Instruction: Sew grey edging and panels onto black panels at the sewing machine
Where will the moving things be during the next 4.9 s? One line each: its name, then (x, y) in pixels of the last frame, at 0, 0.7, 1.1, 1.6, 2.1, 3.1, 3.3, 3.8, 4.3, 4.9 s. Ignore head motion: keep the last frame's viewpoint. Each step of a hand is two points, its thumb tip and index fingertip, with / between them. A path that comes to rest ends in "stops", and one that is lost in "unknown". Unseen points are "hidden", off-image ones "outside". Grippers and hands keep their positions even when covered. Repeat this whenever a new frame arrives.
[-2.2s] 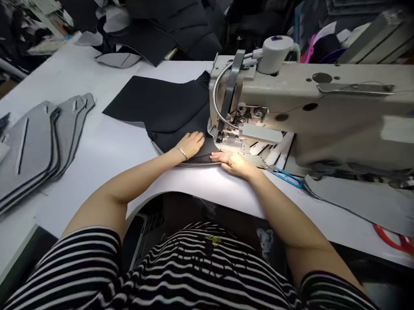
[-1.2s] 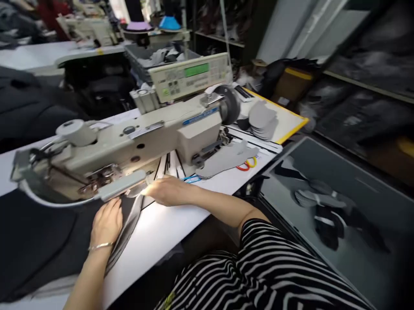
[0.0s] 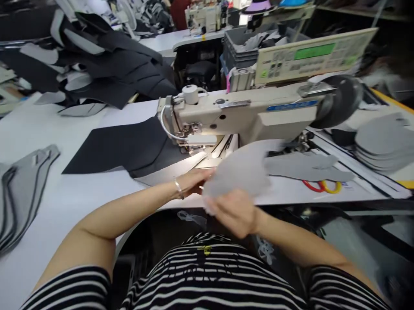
large black fabric panel: (129, 149) (134, 143) (136, 142) (138, 144) (136, 143) (136, 143) (136, 144) (135, 146) (139, 135) (139, 135)
small rounded grey fabric piece: hidden (149, 158) (149, 155) (170, 159) (176, 163) (179, 161) (181, 161) (181, 163) (171, 159) (165, 158)
left hand: (216, 172)/(218, 177) (144, 165)/(146, 155) (141, 161)/(149, 155) (182, 165)/(179, 161) (185, 165)/(187, 159) (188, 160)/(189, 158) (190, 161)/(189, 158) (190, 162)/(191, 161) (184, 160)/(188, 162) (185, 161)/(189, 159)

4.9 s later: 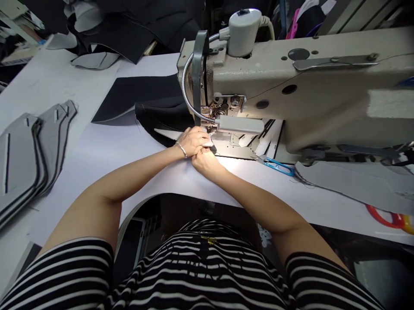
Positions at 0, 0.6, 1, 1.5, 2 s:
large black fabric panel: (153, 103) (150, 99) (151, 98) (151, 94) (150, 87)
small rounded grey fabric piece: (181, 137) (178, 136) (179, 135) (179, 128) (178, 123)
left hand: (204, 144)/(209, 143) (205, 139)/(209, 141) (207, 138)/(208, 141) (206, 134)/(206, 137) (206, 130)/(208, 132)
right hand: (197, 157)/(195, 155) (182, 156)/(184, 141) (179, 161)/(186, 147) (179, 154)/(185, 137) (181, 149)/(187, 135)

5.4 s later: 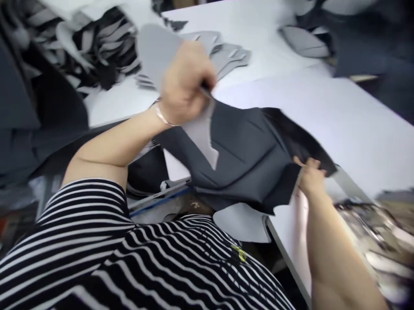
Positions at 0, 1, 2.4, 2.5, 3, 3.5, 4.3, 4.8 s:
large black fabric panel: (243, 155) (239, 179) (238, 183) (240, 185) (243, 186) (245, 186) (251, 181) (262, 183)
small rounded grey fabric piece: (178, 86) (312, 176) (321, 185) (323, 188) (324, 190) (325, 192) (328, 189) (342, 191)
left hand: (251, 85)/(235, 93) (298, 198)/(308, 192) (320, 210)/(326, 209) (323, 214)/(328, 212) (326, 218)/(330, 214) (326, 221)/(331, 217) (329, 213)/(329, 219) (341, 223)/(333, 222)
right hand: (300, 170)/(294, 162) (297, 207)/(290, 198) (310, 218)/(303, 210) (313, 222)/(305, 214) (314, 224)/(307, 218) (319, 227)/(314, 226) unknown

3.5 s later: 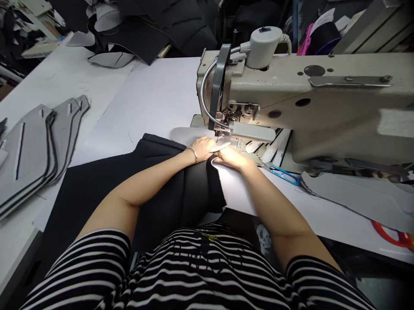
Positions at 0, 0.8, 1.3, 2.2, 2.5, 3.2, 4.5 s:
large black fabric panel: (148, 195) (150, 186) (151, 181) (148, 172) (150, 171) (148, 166) (146, 147)
small rounded grey fabric piece: (196, 138) (196, 134) (196, 130) (197, 125) (197, 123) hidden hidden
left hand: (214, 152)/(215, 146) (211, 145)/(217, 147) (217, 145)/(218, 147) (222, 144)/(220, 147) (214, 144)/(217, 147) (218, 141)/(218, 144) (210, 139)/(211, 140)

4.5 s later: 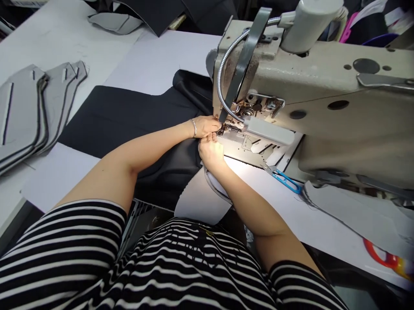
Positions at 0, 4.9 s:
large black fabric panel: (146, 131) (148, 161)
grey panel with white strips: (16, 112) outside
left hand: (216, 131)/(216, 133) (34, 125)/(34, 126)
right hand: (206, 142)/(206, 134) (160, 132)/(156, 126)

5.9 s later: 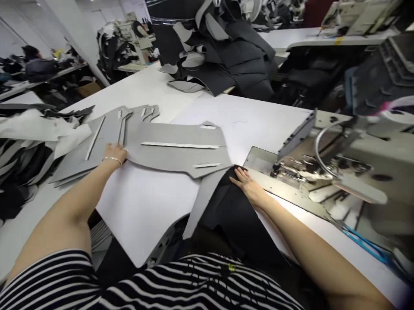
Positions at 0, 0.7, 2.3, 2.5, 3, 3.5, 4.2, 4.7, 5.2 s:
large black fabric panel: (233, 215) (243, 223) (252, 234) (254, 234) (271, 241) (276, 241) (280, 244) (281, 245) (279, 242)
grey panel with white strips: (178, 148) (178, 153) (231, 151) (231, 151) (233, 150) (236, 151) (235, 152) (235, 152) (231, 152)
left hand: (135, 155)/(136, 158) (220, 136)/(219, 136) (252, 187)/(257, 188) (253, 187)/(258, 187) (263, 183)/(266, 183) (265, 184)/(268, 185) (267, 185)/(268, 189) (267, 185)/(269, 188) (262, 184)/(269, 188)
right hand: (236, 188)/(228, 177) (251, 199)/(247, 186) (257, 196)/(250, 195) (258, 196)/(251, 195) unknown

